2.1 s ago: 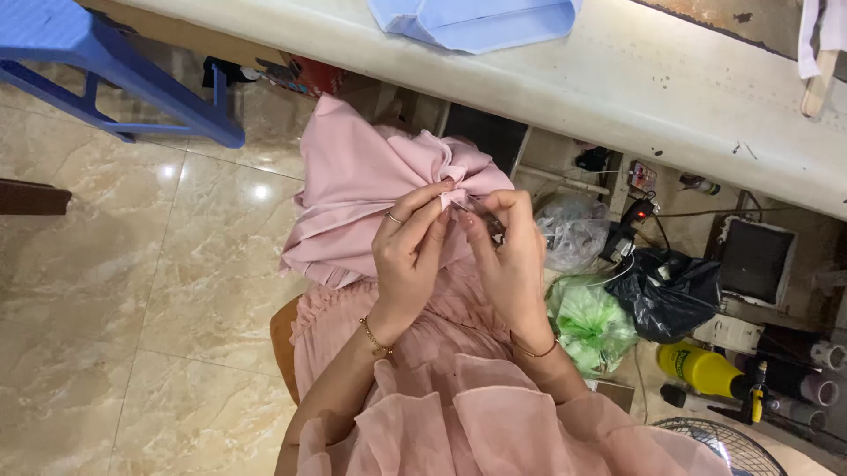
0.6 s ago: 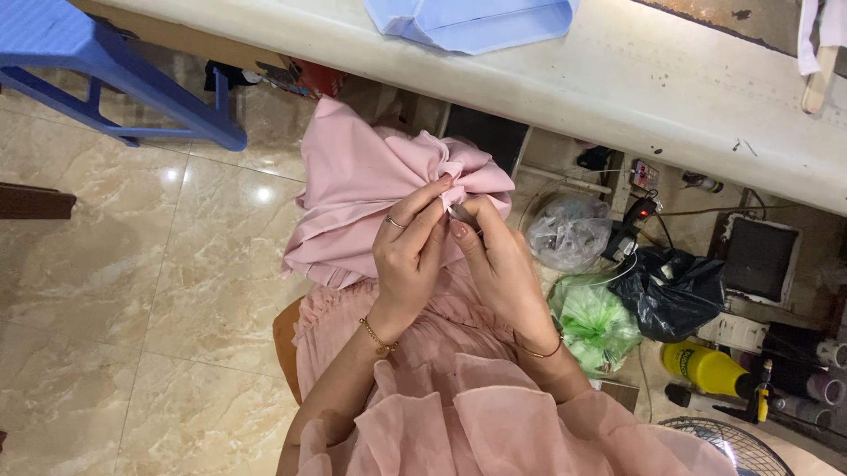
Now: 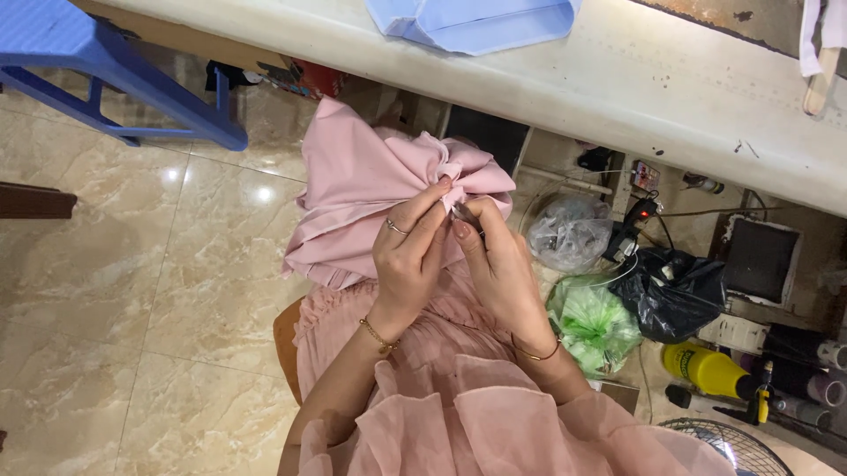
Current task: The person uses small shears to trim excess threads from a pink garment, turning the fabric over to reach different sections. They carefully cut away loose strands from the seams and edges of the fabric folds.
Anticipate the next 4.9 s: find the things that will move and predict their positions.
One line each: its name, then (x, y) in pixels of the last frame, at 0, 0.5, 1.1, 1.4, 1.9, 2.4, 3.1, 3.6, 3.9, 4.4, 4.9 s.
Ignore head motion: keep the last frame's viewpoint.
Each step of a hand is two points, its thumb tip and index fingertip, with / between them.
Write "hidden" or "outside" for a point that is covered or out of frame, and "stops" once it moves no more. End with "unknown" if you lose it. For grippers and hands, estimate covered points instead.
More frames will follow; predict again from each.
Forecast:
left hand: (442, 217)/(443, 197) (445, 217)/(448, 195) (446, 221)/(447, 200) (448, 218)/(446, 196) (446, 214)/(448, 193) (436, 215)/(447, 203) (442, 218)/(452, 212) (440, 215)/(453, 211) (438, 211)/(455, 205) (446, 212)/(452, 205) (433, 208)/(440, 194)
right hand: (459, 224)/(461, 214) (459, 219)/(461, 209) (461, 217)/(457, 213) (461, 214)/(460, 203) (463, 213)/(452, 211) (457, 226)/(462, 224) (456, 226)/(461, 226) (460, 219)/(462, 225) (484, 209)/(478, 221) (466, 214)/(459, 200) (454, 227)/(451, 188)

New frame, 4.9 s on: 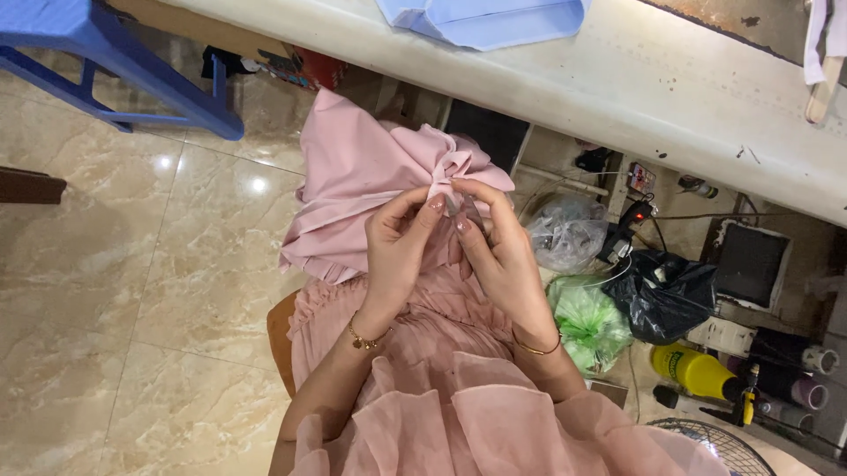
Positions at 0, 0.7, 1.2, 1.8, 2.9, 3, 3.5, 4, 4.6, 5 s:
small metal thread shears: (470, 219) (471, 221) (468, 221) (481, 261) (502, 213) (502, 210) (498, 210) (488, 214) (506, 215) (475, 221)
left hand: (438, 204)/(446, 190) (441, 207)/(449, 193) (440, 208)/(448, 195) (440, 211)/(450, 202) (460, 218)/(460, 208) (462, 219)/(466, 210) (449, 211)/(455, 204) (451, 211)/(455, 206) (446, 210)/(454, 196) (444, 209)/(450, 192)
right hand: (460, 225)/(458, 185) (460, 222)/(460, 182) (458, 218)/(456, 186) (471, 208)/(453, 196) (481, 203)/(480, 212) (484, 204)/(479, 212) (485, 206)/(483, 189) (466, 220)/(485, 202) (516, 208)/(503, 188) (465, 232)/(467, 186)

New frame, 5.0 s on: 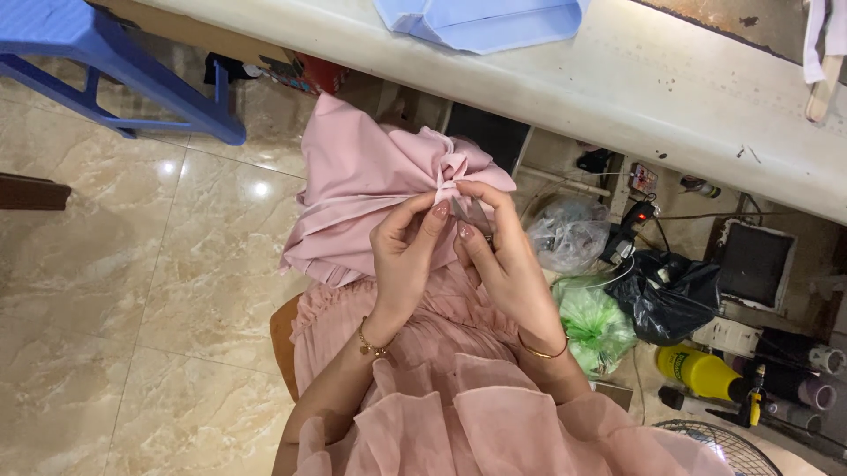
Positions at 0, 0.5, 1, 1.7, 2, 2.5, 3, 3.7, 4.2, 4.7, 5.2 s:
small metal thread shears: (474, 222) (473, 222) (482, 220) (503, 219) (510, 213) (488, 220) (487, 216) (506, 213) (482, 221) (509, 215) (516, 213)
left hand: (442, 210)/(448, 193) (443, 213)/(447, 195) (445, 213)/(450, 200) (459, 219)/(461, 205) (449, 213)/(457, 204) (447, 210)/(453, 201) (447, 210)/(455, 204) (443, 206)/(451, 200) (472, 231)/(452, 202) (467, 235)/(471, 225) (475, 235)/(465, 262)
right hand: (464, 233)/(465, 186) (462, 230)/(464, 187) (475, 219)/(474, 188) (477, 210)/(488, 206) (495, 204)/(487, 216) (462, 225)/(481, 195) (464, 221)/(483, 205) (485, 211)/(499, 200) (478, 211)/(469, 195) (473, 203)/(472, 209) (494, 192)/(490, 194)

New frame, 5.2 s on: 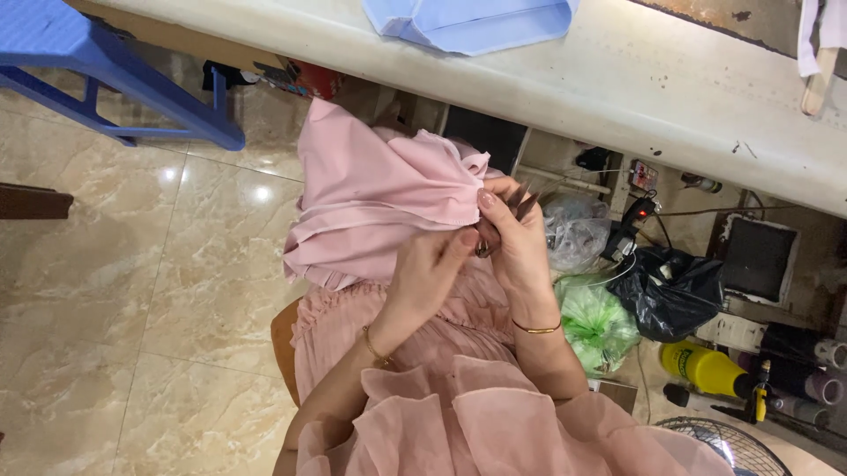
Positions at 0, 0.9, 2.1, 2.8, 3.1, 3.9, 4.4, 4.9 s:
small metal thread shears: (510, 214) (468, 231) (510, 224) (498, 226) (493, 232) (503, 229) (540, 211) (536, 201)
left hand: (469, 237)/(460, 264) (445, 217)/(449, 200) (452, 222)/(455, 211) (451, 219)/(451, 209) (450, 217)/(449, 206) (451, 220)/(454, 211) (500, 319)/(510, 321) outside
right hand: (487, 194)/(483, 195) (465, 236)/(454, 189) (485, 219)/(487, 225) (469, 213)/(472, 195) (471, 216)/(469, 199) (477, 211)/(478, 200) (523, 187)/(514, 178) (511, 185)/(505, 168)

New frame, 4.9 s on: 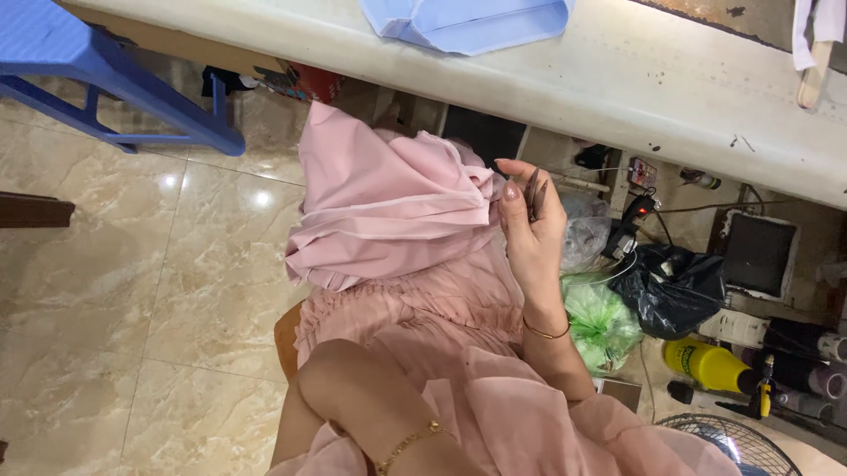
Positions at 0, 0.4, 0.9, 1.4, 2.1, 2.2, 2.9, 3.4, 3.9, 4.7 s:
small metal thread shears: (533, 201) (524, 203) (502, 218) (486, 206) (546, 183) (531, 194) (503, 243) (531, 240) (481, 272) (544, 231)
left hand: outside (620, 475)/(614, 440) (470, 230)/(432, 218) (417, 212)/(420, 210) (430, 219)/(438, 211) (408, 206)/(427, 195) (381, 193)/(407, 174) (398, 204)/(371, 192) (438, 232)/(432, 211) (407, 215)/(390, 190)
right hand: (509, 185)/(502, 168) (499, 189)/(497, 170) (472, 216)/(469, 213) (472, 212)/(477, 169) (524, 181)/(513, 171) (502, 186)/(503, 184) (464, 252)/(477, 218) (489, 234)/(497, 224) (461, 276)/(455, 251) (514, 215)/(519, 200)

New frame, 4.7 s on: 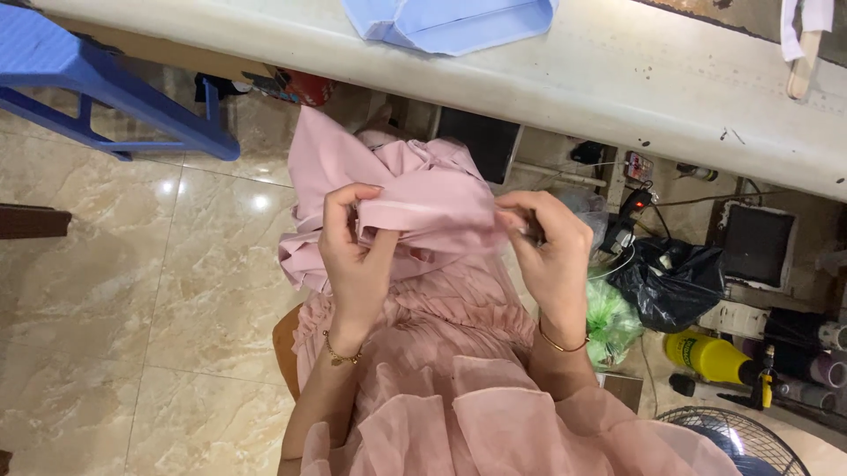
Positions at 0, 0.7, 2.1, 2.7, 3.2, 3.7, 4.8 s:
small metal thread shears: (531, 230) (535, 223) (472, 228) (469, 226) (476, 220) (476, 222) (471, 224)
left hand: (393, 218)/(374, 193) (424, 234)/(405, 196) (435, 204)/(449, 201) (431, 202)/(450, 214) (442, 210)/(458, 216) (436, 210)/(449, 206) (448, 219)/(450, 215)
right hand: (501, 215)/(505, 200) (529, 201)/(516, 195) (468, 234)/(457, 187) (465, 227)/(453, 187) (467, 217)/(457, 203) (472, 221)/(460, 188) (465, 221)/(452, 199)

